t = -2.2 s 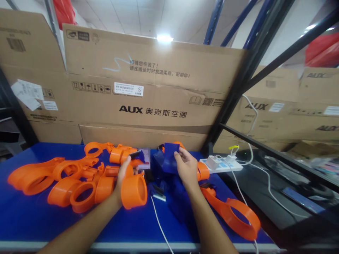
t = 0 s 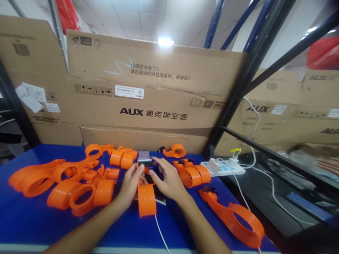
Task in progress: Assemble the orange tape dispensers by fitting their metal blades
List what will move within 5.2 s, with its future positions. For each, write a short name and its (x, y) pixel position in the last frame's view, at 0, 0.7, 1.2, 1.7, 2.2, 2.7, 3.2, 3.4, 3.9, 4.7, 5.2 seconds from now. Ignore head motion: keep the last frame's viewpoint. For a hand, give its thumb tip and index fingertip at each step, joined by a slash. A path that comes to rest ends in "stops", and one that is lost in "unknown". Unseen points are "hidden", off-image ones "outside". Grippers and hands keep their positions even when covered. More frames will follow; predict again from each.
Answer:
orange tape dispenser: (146, 195) (144, 200) (145, 201) (141, 199) (147, 198) (146, 199) (146, 204) (146, 206) (146, 207) (142, 205) (142, 205)
left hand: (144, 165)/(145, 166) (146, 166)/(144, 171) (146, 166)/(145, 171) (144, 164)/(143, 172) (147, 167)/(147, 172) (147, 167)/(146, 172) (148, 168)/(149, 171) (149, 169)/(149, 170) (149, 170)/(148, 173) (146, 168)/(146, 171) (146, 166)/(146, 169)
right hand: (153, 170)/(152, 158) (151, 174)/(147, 164) (151, 174)/(147, 166) (151, 176)/(145, 164) (152, 178)/(145, 168) (151, 178)/(146, 167) (152, 176)/(150, 175) (153, 176)/(153, 179) (154, 176)/(154, 179) (160, 165)/(159, 167) (160, 173)/(154, 172)

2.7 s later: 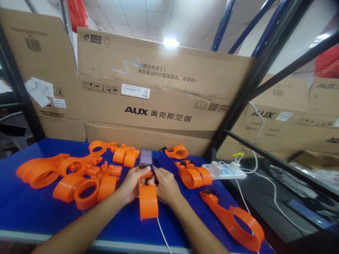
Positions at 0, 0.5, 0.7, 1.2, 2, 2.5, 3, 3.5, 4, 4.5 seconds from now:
orange tape dispenser: (148, 197) (148, 202) (148, 204) (149, 205) (144, 202) (144, 202) (145, 202) (138, 199) (142, 200) (145, 203)
left hand: (151, 166)/(149, 170) (152, 167)/(152, 170) (153, 168)/(152, 169) (152, 169)/(151, 172) (150, 166)/(149, 170) (150, 165)/(149, 168) (146, 162)/(147, 172) (135, 158)/(145, 168) (141, 160)/(145, 172) (149, 166)/(151, 170)
right hand: (153, 177)/(149, 166) (155, 175)/(153, 174) (156, 175)/(156, 178) (156, 175)/(157, 178) (164, 165)/(162, 167) (163, 172)/(157, 171) (153, 174)/(149, 167) (152, 175)/(151, 173) (152, 174)/(150, 175) (154, 168)/(153, 168)

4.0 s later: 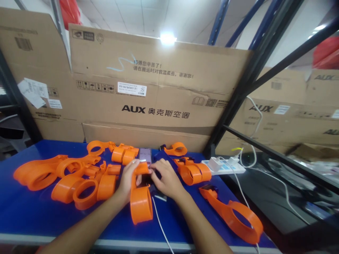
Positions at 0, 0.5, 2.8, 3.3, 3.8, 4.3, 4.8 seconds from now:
orange tape dispenser: (141, 198) (144, 201) hidden (168, 159) (120, 182) (114, 185) (114, 185)
left hand: (139, 159)/(143, 170) (147, 165)/(149, 168) unknown
right hand: (150, 172)/(148, 173) (152, 166)/(151, 166) (145, 197)/(143, 162) (177, 167)/(169, 149) (121, 186)/(119, 173) (122, 181)/(121, 164) (187, 169)/(191, 163)

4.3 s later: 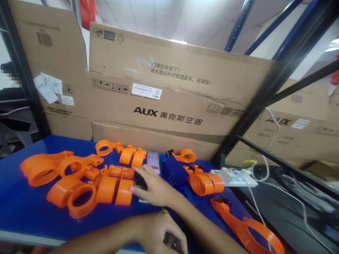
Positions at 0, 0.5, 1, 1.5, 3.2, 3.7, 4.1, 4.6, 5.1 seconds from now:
orange tape dispenser: (200, 183) (201, 184) (199, 181) (210, 170) hidden hidden hidden (156, 197) (159, 198)
left hand: outside (179, 203)/(178, 212) (178, 204)/(177, 211) (175, 199)/(175, 206) unknown
right hand: (135, 188)/(132, 168) (200, 179)/(203, 173) (205, 175)/(204, 175) (217, 160)/(215, 159) (179, 167)/(184, 162) (182, 167)/(185, 156) (176, 162)/(174, 157) (165, 175)/(166, 181) (167, 177)/(169, 185)

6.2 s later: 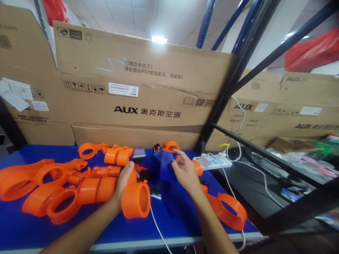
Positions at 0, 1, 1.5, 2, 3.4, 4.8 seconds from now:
orange tape dispenser: (136, 195) (139, 200) (141, 198) (143, 197) (142, 197) (142, 201)
translucent blue plastic plate: (167, 166) (179, 196) (180, 191) (182, 186) (182, 186) hidden
left hand: (134, 161)/(138, 168) (140, 166)/(141, 170) (142, 166)/(143, 165) (144, 166)/(143, 167) (140, 162)/(138, 174) (145, 167)/(144, 171)
right hand: (173, 159)/(172, 153) (175, 208)/(174, 201) (152, 176)/(151, 163) (148, 173)/(146, 164) (150, 172)/(144, 162) (149, 175)/(147, 167)

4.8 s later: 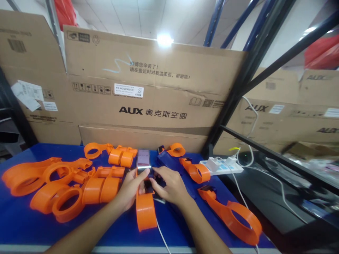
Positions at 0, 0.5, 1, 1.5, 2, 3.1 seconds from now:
orange tape dispenser: (146, 205) (141, 209) (141, 205) (144, 207) (135, 201) (143, 210)
left hand: (149, 169)/(147, 174) (149, 170)/(148, 174) (148, 168)/(147, 173) (147, 167)/(148, 174) (128, 158)/(141, 173) (144, 168)/(146, 176)
right hand: (154, 178)/(151, 170) (166, 170)/(161, 170) (166, 175)/(163, 174) (155, 178)/(149, 167) (160, 172)/(158, 168) (151, 171)/(149, 170)

